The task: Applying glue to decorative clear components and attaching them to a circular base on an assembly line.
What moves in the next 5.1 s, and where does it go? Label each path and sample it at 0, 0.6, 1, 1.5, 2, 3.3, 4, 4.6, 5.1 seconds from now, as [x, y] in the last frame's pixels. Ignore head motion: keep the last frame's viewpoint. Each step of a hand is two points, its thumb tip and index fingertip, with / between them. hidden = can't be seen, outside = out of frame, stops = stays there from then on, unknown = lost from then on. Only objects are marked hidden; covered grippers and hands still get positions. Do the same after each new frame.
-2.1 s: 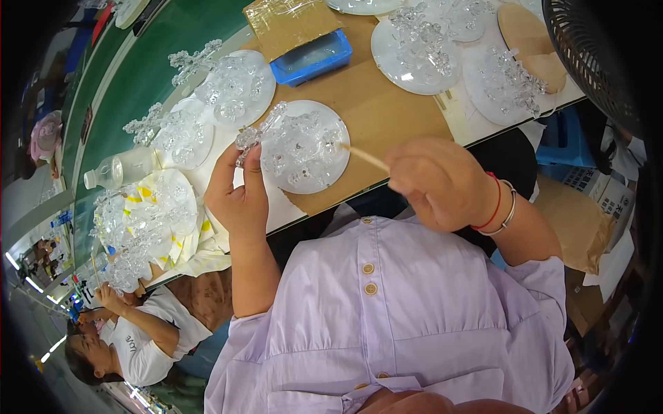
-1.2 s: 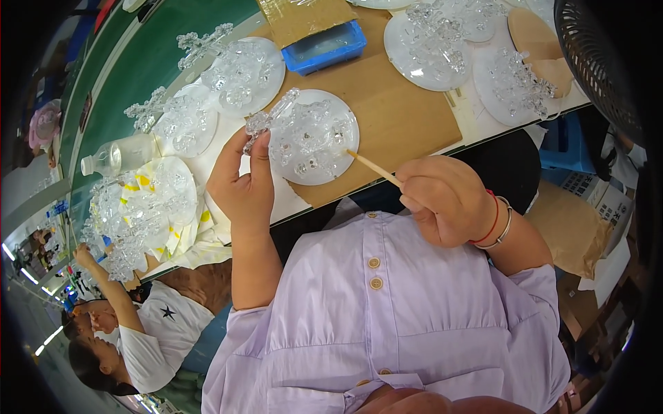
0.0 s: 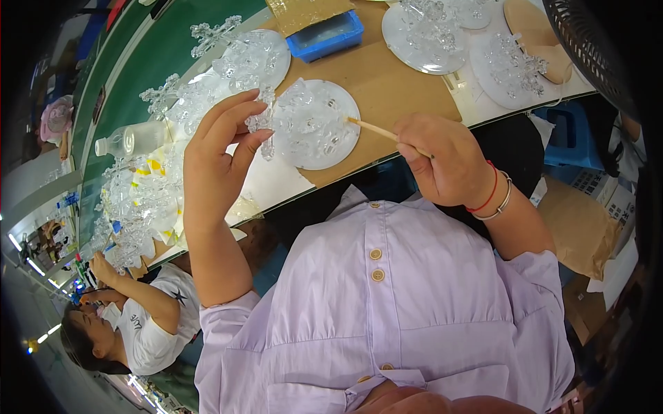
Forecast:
wooden glue brush: [390, 135] [390, 139] [393, 127] [392, 137] [395, 160] [404, 141] [402, 147] [393, 119] [403, 140]
left hand: [268, 133]/[263, 106] [274, 139]/[262, 114] [276, 143]/[264, 117] [278, 140]/[265, 115] [291, 142]/[273, 119] [310, 153]/[286, 139] [314, 153]/[288, 140] [319, 150]/[290, 140] [301, 157]/[272, 129]
right hand: [404, 143]/[403, 138] [406, 153]/[405, 152] [406, 140]/[404, 136] [409, 152]/[410, 148] [413, 177]/[412, 176] [417, 142]/[424, 135] [416, 143]/[420, 139] [403, 118]/[409, 114] [414, 134]/[418, 132]

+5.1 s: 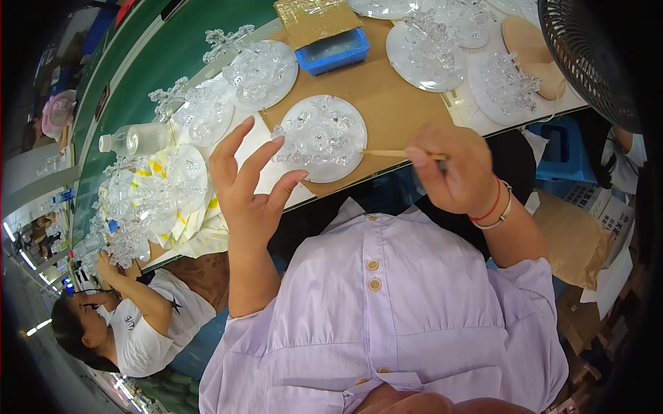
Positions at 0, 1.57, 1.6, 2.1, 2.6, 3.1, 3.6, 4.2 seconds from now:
wooden glue brush: [403, 154] [410, 88] [416, 97] [390, 130] [386, 115] [394, 128] [390, 157] [396, 149]
left hand: [304, 168]/[278, 139] [312, 160]/[304, 152] stops
right hand: [413, 149]/[417, 147] [444, 93]/[439, 83] [451, 104]/[445, 94] [401, 135]/[405, 125] [394, 119]/[397, 112] [403, 132]/[403, 125] [399, 165]/[402, 160] [409, 153]/[411, 150]

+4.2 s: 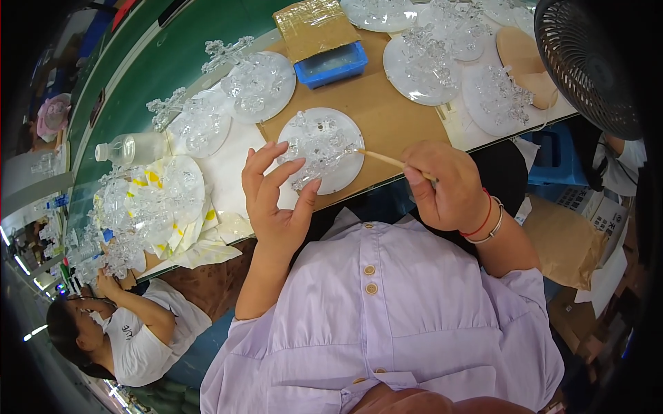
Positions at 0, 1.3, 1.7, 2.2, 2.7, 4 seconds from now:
wooden glue brush: [396, 162] [411, 157] [347, 53] [347, 51] [374, 52] [363, 123]
clear cross ornament on round white base: [320, 151] [325, 153] [307, 146] [307, 150] [305, 154] [304, 146]
left hand: [316, 180]/[302, 162] [316, 199]/[304, 165] [315, 185]/[295, 162] [328, 186]/[306, 166] [325, 181]/[302, 169] [320, 175]/[299, 157]
right hand: [408, 166]/[410, 164] [429, 159]/[426, 153] [359, 51]/[364, 44] [357, 46]/[362, 41] [394, 46]/[397, 41] [377, 126]/[378, 118]

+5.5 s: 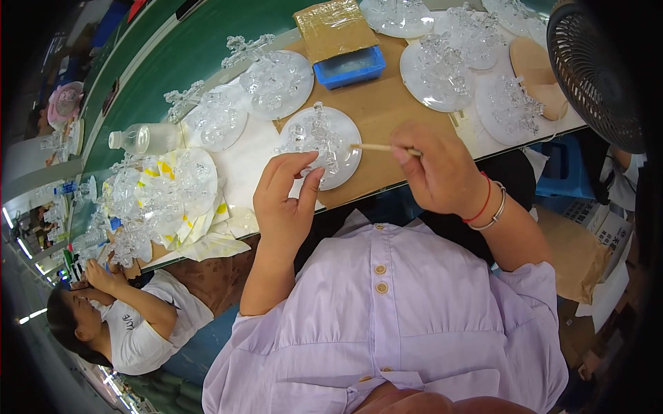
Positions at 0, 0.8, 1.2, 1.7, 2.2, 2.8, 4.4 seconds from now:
wooden glue brush: [385, 148] [385, 168] [376, 172] [390, 159] [390, 158] [394, 161] [404, 169]
right hand: [398, 153]/[395, 146] [399, 167]/[398, 162] [389, 177]/[388, 172] [408, 163]/[405, 158] [405, 161]/[401, 155] [408, 173]/[407, 168] [418, 172]/[415, 168]

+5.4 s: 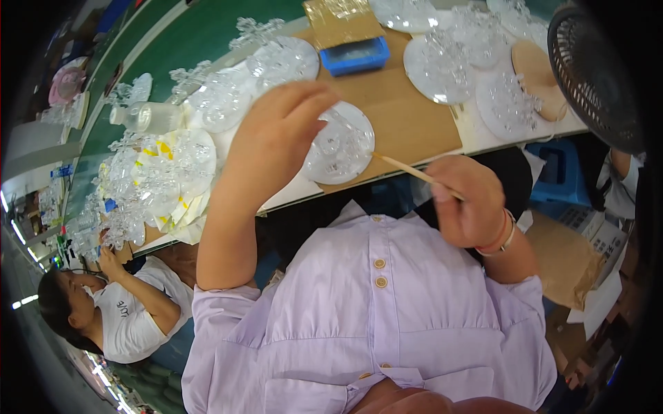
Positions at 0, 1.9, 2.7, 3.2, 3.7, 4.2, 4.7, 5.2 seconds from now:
wooden glue brush: [418, 174] [493, 104] [387, 54] [355, 45] [355, 45] [357, 49] [392, 59] [418, 183]
clear cross ornament on round white base: [335, 142] outside stops
clear cross ornament on round white base: hidden [154, 9] [321, 141] [320, 131] [321, 128] [323, 130] [328, 132] [328, 134]
right hand: [434, 188]/[430, 185] [539, 202]/[536, 165] [417, 53]/[416, 56] [365, 40]/[366, 35] [363, 37]/[374, 37] [367, 43]/[378, 43] [417, 59]/[421, 59] [459, 225]/[464, 205]

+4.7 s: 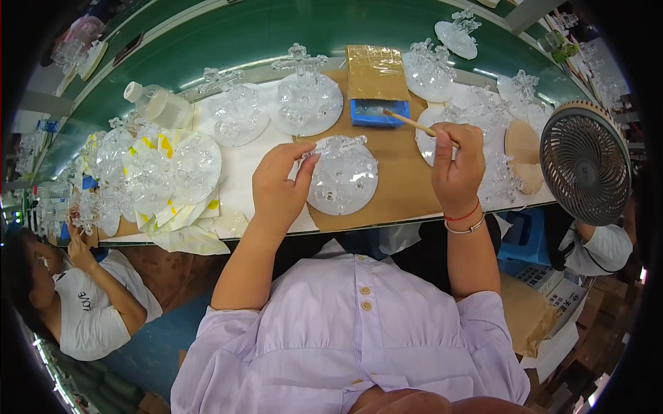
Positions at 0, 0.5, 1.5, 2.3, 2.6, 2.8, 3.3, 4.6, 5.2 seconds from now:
wooden glue brush: [418, 125] [415, 237] [372, 219] [375, 203] [370, 199] [356, 201] [340, 206] [348, 163] [362, 167]
right hand: [441, 132]/[442, 131] [445, 276]/[450, 260] [376, 248]/[385, 239] [395, 219]/[397, 212] [390, 214]/[393, 207] [370, 212]/[374, 206] [344, 232]/[348, 222] [351, 164]/[355, 159] [366, 168]/[371, 167]

